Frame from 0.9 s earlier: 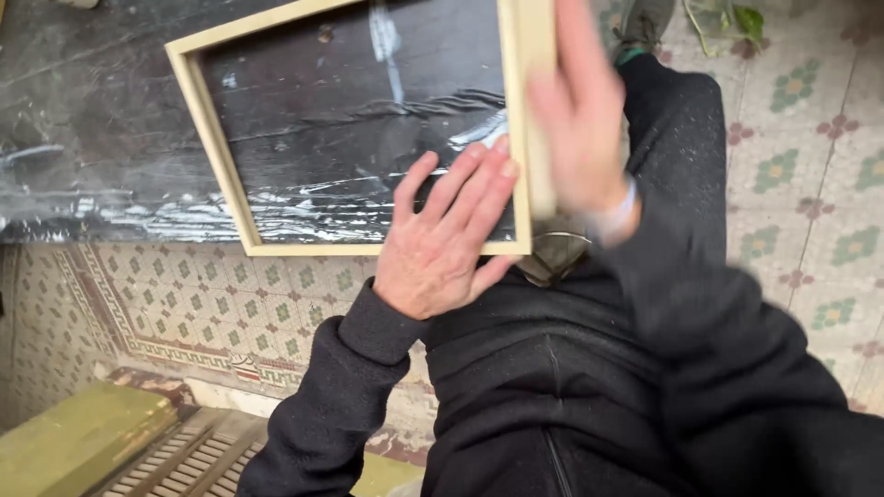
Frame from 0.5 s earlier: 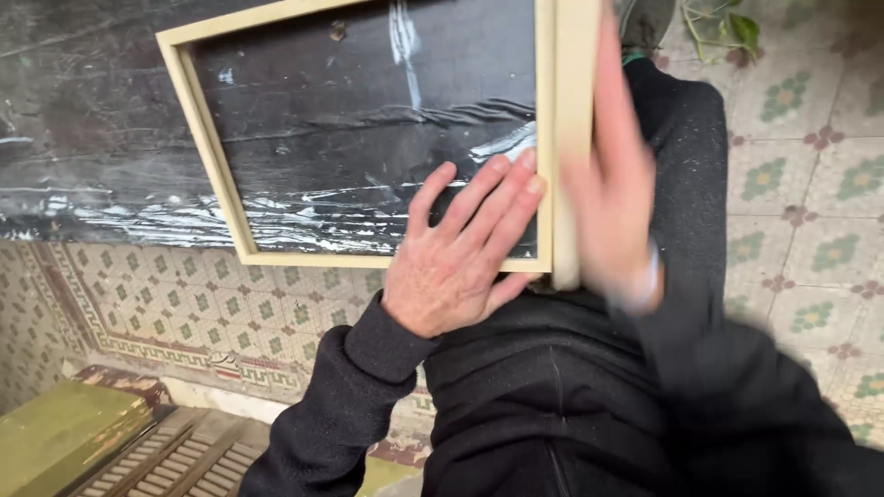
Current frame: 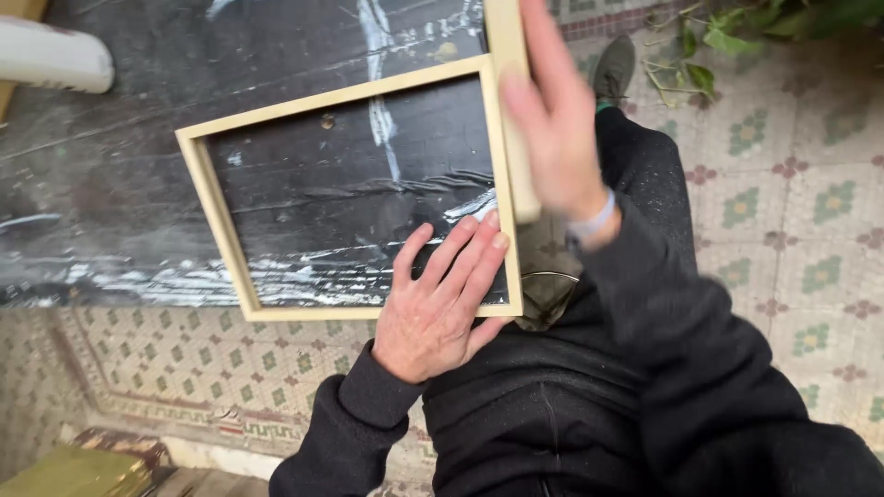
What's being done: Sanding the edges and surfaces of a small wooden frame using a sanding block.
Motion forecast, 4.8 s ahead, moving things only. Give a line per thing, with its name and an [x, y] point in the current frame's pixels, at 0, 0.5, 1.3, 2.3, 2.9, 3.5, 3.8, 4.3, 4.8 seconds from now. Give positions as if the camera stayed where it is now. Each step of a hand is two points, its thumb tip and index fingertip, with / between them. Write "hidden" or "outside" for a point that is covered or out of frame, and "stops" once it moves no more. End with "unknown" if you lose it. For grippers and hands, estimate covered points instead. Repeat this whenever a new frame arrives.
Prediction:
light wooden rectangular frame: [359, 193] [363, 204] [350, 215] [372, 216] [359, 230] [356, 233] [362, 240] [372, 223] [257, 332]
wooden sanding block: [512, 97] [519, 12] [535, 207] [555, 133] [514, 321] [515, 238] [654, 129] [713, 258] [590, 187]
left hand: [504, 317]/[497, 233] [508, 327]/[500, 245] [514, 325]/[495, 238] [524, 328]/[505, 244] [521, 335]/[490, 252] [520, 334]/[494, 255] [512, 349]/[482, 271] [496, 347]/[506, 309] [393, 463]/[369, 464]
right hand: [507, 114]/[531, 28] outside [527, 234]/[553, 155] [535, 105]/[561, 50] [508, 318]/[529, 256] [533, 291]/[516, 244] [671, 70]/[673, 56] [718, 259]/[749, 212] [588, 231]/[612, 145]

